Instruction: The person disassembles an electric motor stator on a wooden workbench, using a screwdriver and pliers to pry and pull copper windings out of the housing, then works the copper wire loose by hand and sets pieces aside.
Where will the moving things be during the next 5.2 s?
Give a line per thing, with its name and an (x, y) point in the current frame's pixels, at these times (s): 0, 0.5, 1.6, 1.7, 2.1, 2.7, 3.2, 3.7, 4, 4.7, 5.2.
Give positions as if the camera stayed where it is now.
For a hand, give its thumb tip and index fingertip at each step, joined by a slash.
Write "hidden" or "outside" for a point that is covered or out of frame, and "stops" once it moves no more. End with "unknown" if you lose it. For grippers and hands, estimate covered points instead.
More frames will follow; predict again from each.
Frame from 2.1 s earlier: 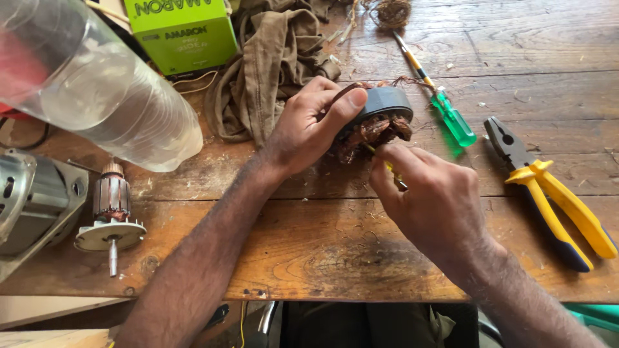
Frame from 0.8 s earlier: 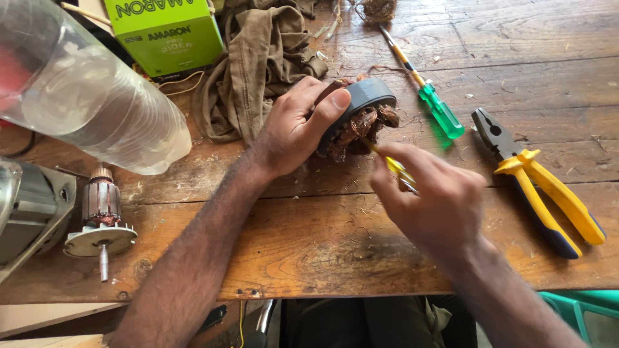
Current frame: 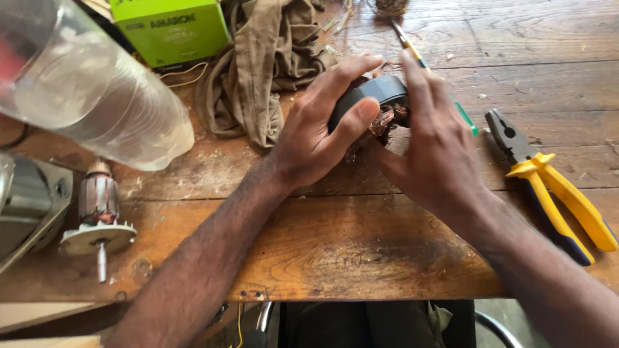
grey motor stator with copper windings: (370, 108) (366, 119) (352, 126) (354, 126) (355, 130) (352, 123) (364, 118) (374, 116) stops
small yellow screwdriver: (439, 156) (439, 156) (439, 156) (439, 156) (439, 156) (439, 156) (439, 156) (495, 202) (409, 182) (402, 174) (409, 179)
left hand: (372, 108)/(371, 63) (378, 148)/(378, 68) (347, 127)/(346, 61) (356, 130)/(363, 64) (352, 134)/(361, 72) (321, 94)/(339, 55) (364, 124)/(372, 79) (366, 121)/(382, 90) (382, 116)/(386, 83) (392, 112)/(388, 85) (390, 109)/(385, 84)
right hand: (373, 144)/(412, 47) (378, 127)/(404, 68) (374, 132)/(381, 58) (370, 142)/(377, 65) (379, 138)/(381, 69) (381, 130)/(390, 71) (433, 187)/(448, 153) (469, 195)/(490, 186) (420, 187)/(432, 173) (419, 205)/(419, 177) (391, 181)/(402, 160)

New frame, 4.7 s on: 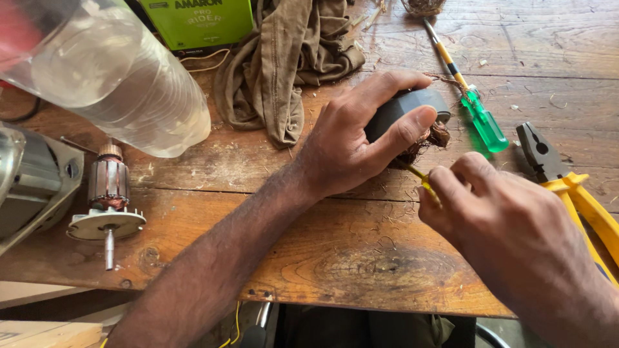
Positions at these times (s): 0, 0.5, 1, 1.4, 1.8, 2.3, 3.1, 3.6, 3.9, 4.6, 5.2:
grey motor stator with copper windings: (408, 122) (409, 122) (410, 128) (414, 137) (415, 128) (414, 122) (414, 123) (406, 123) (406, 124) (404, 123) (400, 109)
small yellow screwdriver: (428, 184) (434, 190) (425, 193) (434, 191) (447, 185) (430, 168) (453, 171) (455, 171) (455, 172) (455, 175) (445, 179)
left hand: (426, 118)/(421, 89) (425, 115)/(419, 88) (425, 128)/(429, 90) (429, 142)/(428, 106) (429, 124)/(427, 103) (427, 114)/(427, 89) (425, 111)/(421, 88) (421, 144)/(431, 84) (423, 144)/(430, 86) (419, 139)/(429, 86) (418, 127)/(422, 80)
right hand: (438, 216)/(441, 187) (412, 189)/(424, 168) (417, 210)/(428, 186) (424, 202)/(449, 193) (429, 185)/(430, 181) (426, 170)/(429, 183) (427, 173)/(423, 175) (420, 172)/(436, 193) (425, 165)/(427, 195) (418, 175)/(426, 191) (423, 161)/(431, 192)

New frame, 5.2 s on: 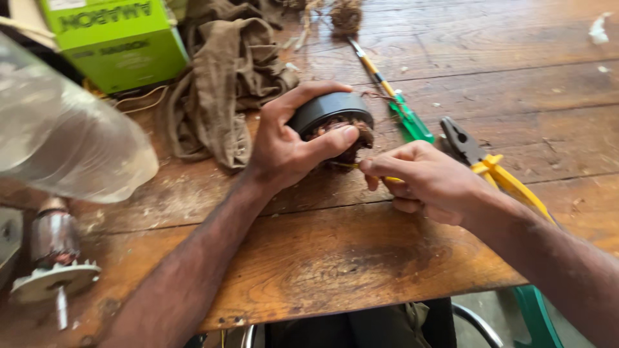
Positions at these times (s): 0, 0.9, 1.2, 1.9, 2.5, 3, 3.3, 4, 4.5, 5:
grey motor stator with copper windings: (332, 122) (327, 123) (330, 125) (336, 130) (337, 134) (339, 131) (341, 130) (307, 119) (308, 120) (310, 113)
small yellow screwdriver: (387, 177) (376, 180) (387, 173) (403, 170) (382, 189) (367, 199) (373, 196) (360, 182) (361, 181) (367, 171)
left hand: (349, 135)/(347, 93) (336, 129)/(340, 93) (345, 136)/(345, 95) (360, 145)/(352, 94) (348, 130)/(342, 99) (345, 121)/(344, 96) (350, 117)/(341, 101) (314, 97)/(299, 74) (315, 106)/(307, 81) (325, 100)/(300, 72)
right hand: (365, 163)/(377, 190) (360, 168)/(368, 189) (358, 175)/(363, 188) (366, 175)/(363, 168) (369, 190)/(373, 177) (364, 199)/(367, 196) (366, 194)/(370, 188) (365, 199)/(341, 174) (352, 189)/(338, 167) (358, 176)/(368, 189)

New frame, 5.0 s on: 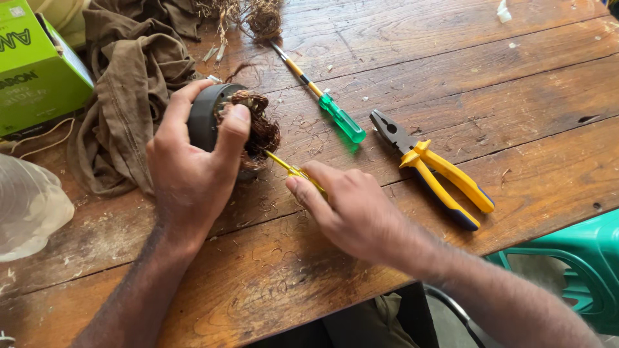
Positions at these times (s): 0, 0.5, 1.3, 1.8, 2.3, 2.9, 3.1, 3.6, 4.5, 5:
grey motor stator with copper windings: (230, 126) (228, 125) (247, 124) (264, 132) (249, 129) (257, 133) (245, 128) (253, 129) (268, 141) (260, 137)
small yellow screwdriver: (301, 176) (292, 175) (307, 176) (304, 168) (294, 173) (295, 183) (324, 169) (344, 158) stops
left hand: (240, 111)/(214, 83) (225, 111)/(223, 86) (274, 131)/(241, 79) (277, 122)/(258, 84) (260, 116)/(243, 83) (265, 124)/(250, 85) (236, 115)/(233, 86) (246, 120)/(250, 86) (278, 140)/(263, 94) (262, 127)/(251, 93)
right hand: (293, 182)/(309, 192) (294, 182)/(302, 181) (290, 167)/(303, 171) (290, 164)/(310, 173) (278, 174)/(290, 167) (280, 181)/(295, 179) (315, 179)/(320, 161) (303, 182)/(295, 161) (271, 172)/(265, 132) (265, 169)/(261, 132)

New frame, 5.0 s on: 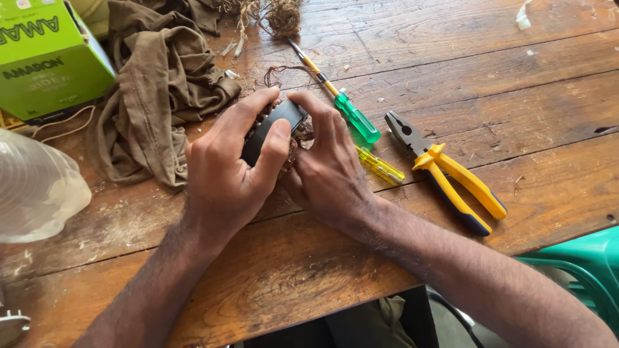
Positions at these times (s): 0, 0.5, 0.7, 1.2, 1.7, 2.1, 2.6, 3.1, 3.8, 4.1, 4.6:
grey motor stator with copper windings: (277, 133) (269, 131) (267, 127) (270, 124) (271, 123) (266, 121) (267, 122) (262, 128) (276, 122) (275, 130) (264, 128)
yellow-handled pliers: (435, 163) (435, 163) (436, 161) (380, 199) (332, 159) (331, 170) (324, 188) (327, 172) (325, 177) (323, 182) (430, 175)
left hand: (281, 123)/(271, 89) (263, 118)/(268, 92) (259, 112)/(270, 85) (262, 105)/(268, 79) (264, 103)/(266, 80) (278, 104)/(269, 81) (272, 106)/(266, 85) (267, 110)/(260, 88) (292, 108)/(277, 83) (289, 124)/(275, 87) (253, 102)/(227, 100)
right hand: (278, 165)/(276, 128) (420, 174)/(445, 159) (435, 191)/(464, 178) (388, 232)/(402, 212) (383, 179)/(375, 158) (345, 211)/(375, 197) (324, 214)/(337, 225) (356, 202)/(359, 186) (321, 206)/(341, 212) (324, 216)/(322, 212) (432, 224)/(441, 200)

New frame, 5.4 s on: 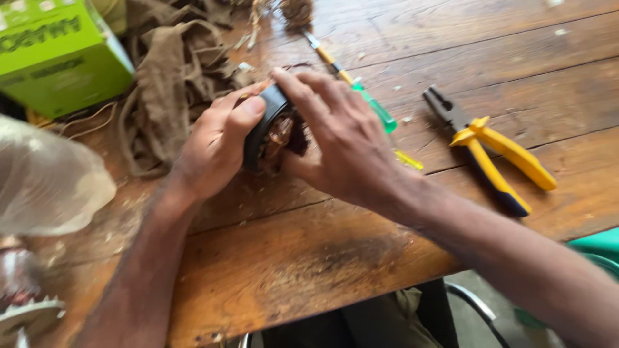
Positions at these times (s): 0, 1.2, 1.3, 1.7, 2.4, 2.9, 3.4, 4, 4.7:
left hand: (254, 100)/(271, 83) (252, 103)/(267, 97) (255, 105)/(264, 95) (260, 109)/(257, 101) (257, 103)/(255, 98) (259, 102)/(259, 91) (256, 101)/(262, 91) (253, 100)/(258, 108) (252, 101)/(259, 97)
right hand: (281, 157)/(279, 70) (289, 157)/(289, 65) (290, 156)/(292, 65) (286, 151)/(285, 75) (285, 151)/(285, 70) (281, 148)/(266, 72) (279, 146)/(267, 74) (280, 144)/(266, 80) (274, 143)/(265, 78)

